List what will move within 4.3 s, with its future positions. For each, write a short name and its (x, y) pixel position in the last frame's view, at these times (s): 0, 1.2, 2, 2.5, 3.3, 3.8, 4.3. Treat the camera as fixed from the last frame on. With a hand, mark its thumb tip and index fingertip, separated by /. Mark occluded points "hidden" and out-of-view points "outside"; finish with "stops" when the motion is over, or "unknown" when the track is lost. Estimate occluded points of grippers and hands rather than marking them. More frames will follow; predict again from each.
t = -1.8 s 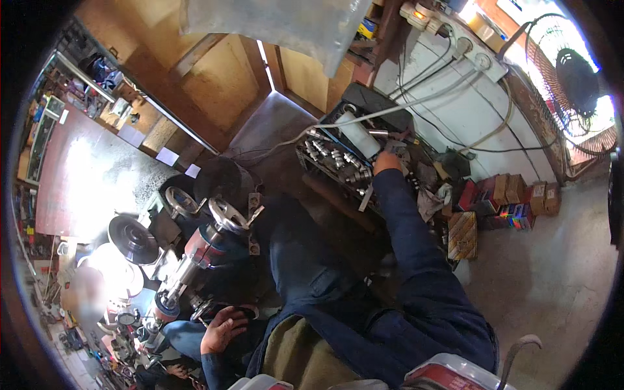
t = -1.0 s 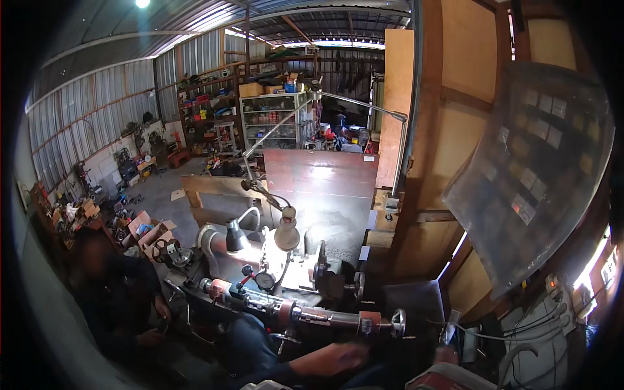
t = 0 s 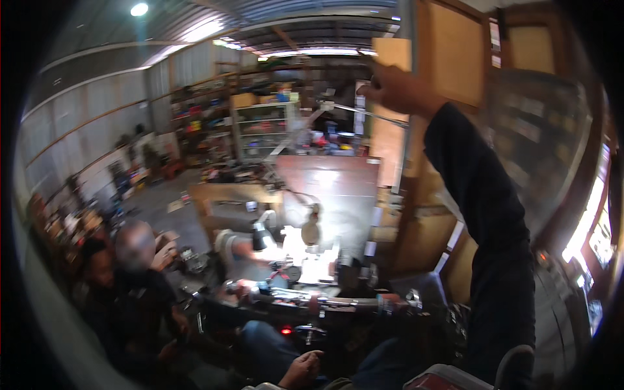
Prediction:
metal hex key: (317, 353) hidden hidden hidden (331, 365) (330, 372) (278, 304)
left hand: (340, 364)/(347, 361) (351, 344)/(355, 343) (348, 378)/(351, 377) (346, 378)/(351, 378) (333, 364)/(336, 370) (330, 374)/(333, 380) (281, 306)/(278, 304)
right hand: (362, 91)/(362, 53) (485, 97)/(492, 76) (590, 191)/(590, 175) (510, 269)/(511, 259) (358, 247)/(364, 253) (411, 298)/(414, 286) (416, 297)/(416, 287)

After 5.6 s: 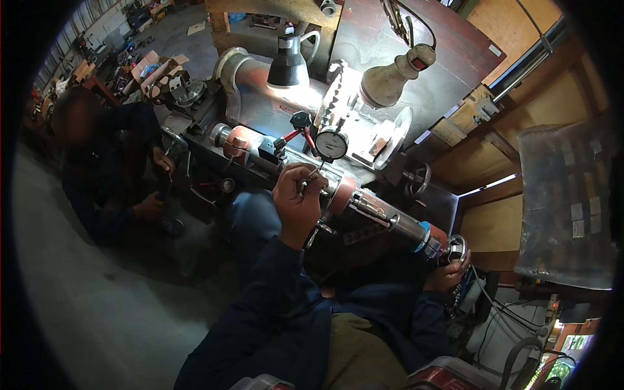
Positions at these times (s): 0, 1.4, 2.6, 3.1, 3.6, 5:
metal hex key: (318, 169) (329, 168) hidden hidden hidden (289, 167)
chrome spindle handwheel: (455, 250) (459, 252) (469, 268) (469, 268) (450, 246) (449, 247)
left hand: (321, 177)/(312, 176) (330, 179)/(334, 177) (344, 183)/(325, 157) (321, 183)/(327, 167) (270, 165)/(274, 157) (278, 170)/(284, 165)
right hand: (461, 264)/(469, 250) (459, 265)/(466, 250) (590, 181)/(601, 177) unknown

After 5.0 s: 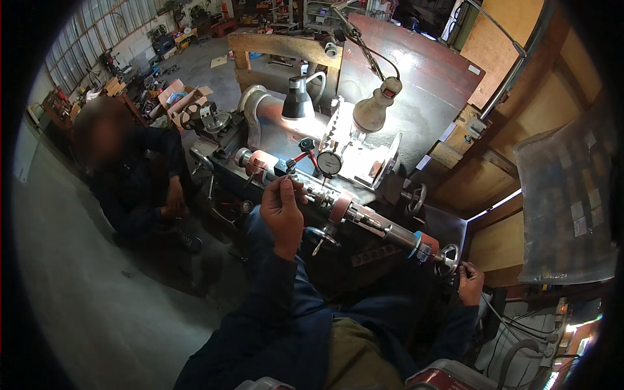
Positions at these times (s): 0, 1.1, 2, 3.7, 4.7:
metal hex key: (295, 180) (295, 176) (294, 174) (320, 174) hidden
left hand: (287, 182)/(292, 179) (290, 178)/(296, 176) (288, 177)/(293, 177) (318, 173)/(321, 178) (334, 166)/(337, 174)
right hand: (460, 268)/(459, 265) (443, 266)/(441, 264) (460, 269)/(460, 266) (449, 269)/(454, 265) (451, 268)/(455, 265)

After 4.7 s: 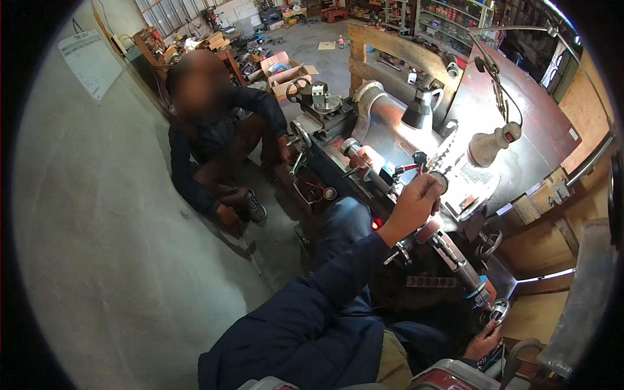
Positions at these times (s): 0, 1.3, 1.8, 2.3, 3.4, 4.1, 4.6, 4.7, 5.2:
metal hex key: hidden hidden (427, 186) hidden hidden hidden (394, 182) (387, 187) (379, 208)
left hand: (441, 187)/(441, 196) (437, 205)/(440, 201) (433, 189)/(436, 190) (449, 205)/(444, 200) (436, 204)/(439, 199) (435, 203)/(438, 199) (393, 177)/(391, 175) (383, 181)/(383, 181) (369, 184)/(374, 182)
right hand: (493, 322)/(496, 321) (492, 322)/(495, 321) (492, 322)/(495, 321) (494, 322)/(497, 322) (493, 322)/(496, 322) (490, 335)/(493, 330) (506, 322)/(503, 321) (510, 316)/(507, 315) (498, 311)/(496, 309)

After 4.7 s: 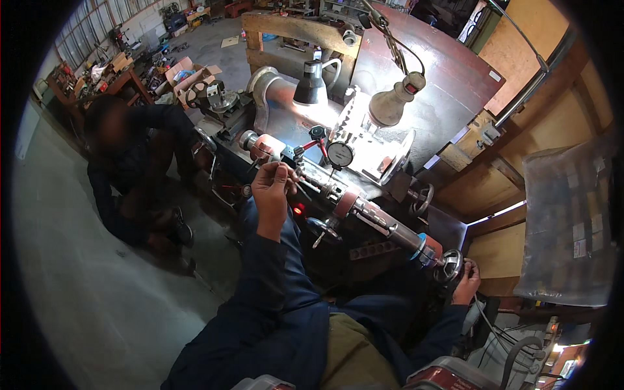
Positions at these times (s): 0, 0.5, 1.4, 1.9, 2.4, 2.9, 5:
metal hex key: (290, 172) (289, 194) (292, 195) stops
right hand: (467, 261)/(464, 261) (453, 259)/(450, 258) (455, 282)/(453, 279) (470, 265)/(465, 265) (471, 263)/(466, 263) (470, 258)/(466, 260) (452, 261)/(450, 259)

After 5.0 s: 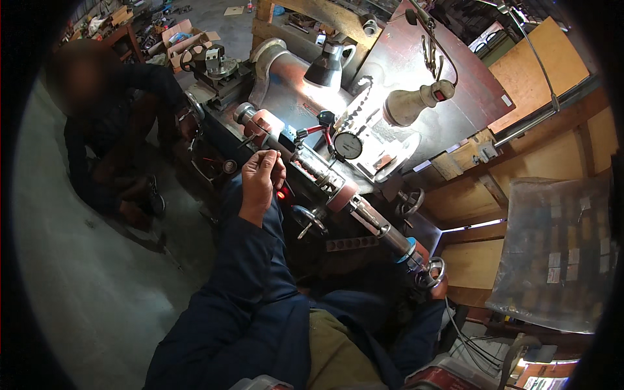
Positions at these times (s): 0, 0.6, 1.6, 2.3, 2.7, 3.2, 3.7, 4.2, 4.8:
metal hex key: (287, 181) (288, 180) (287, 182) (287, 182) (287, 180) (288, 180) (341, 225) (416, 184) (383, 173)
left hand: (272, 151)/(279, 156) (274, 151)/(281, 155) (272, 152)/(276, 157) (272, 152)/(277, 156) (273, 152)/(278, 156) (274, 151)/(279, 156) (339, 221)/(341, 227) (308, 190)/(308, 187) (323, 187)/(322, 177)
right hand: (432, 267)/(429, 265) (435, 287)/(430, 286) (442, 266)/(447, 259) (444, 258)/(437, 254) (426, 276)/(427, 270) (441, 283)/(450, 271) (433, 262)/(441, 250) (399, 193)/(422, 170) (379, 180)/(392, 157)

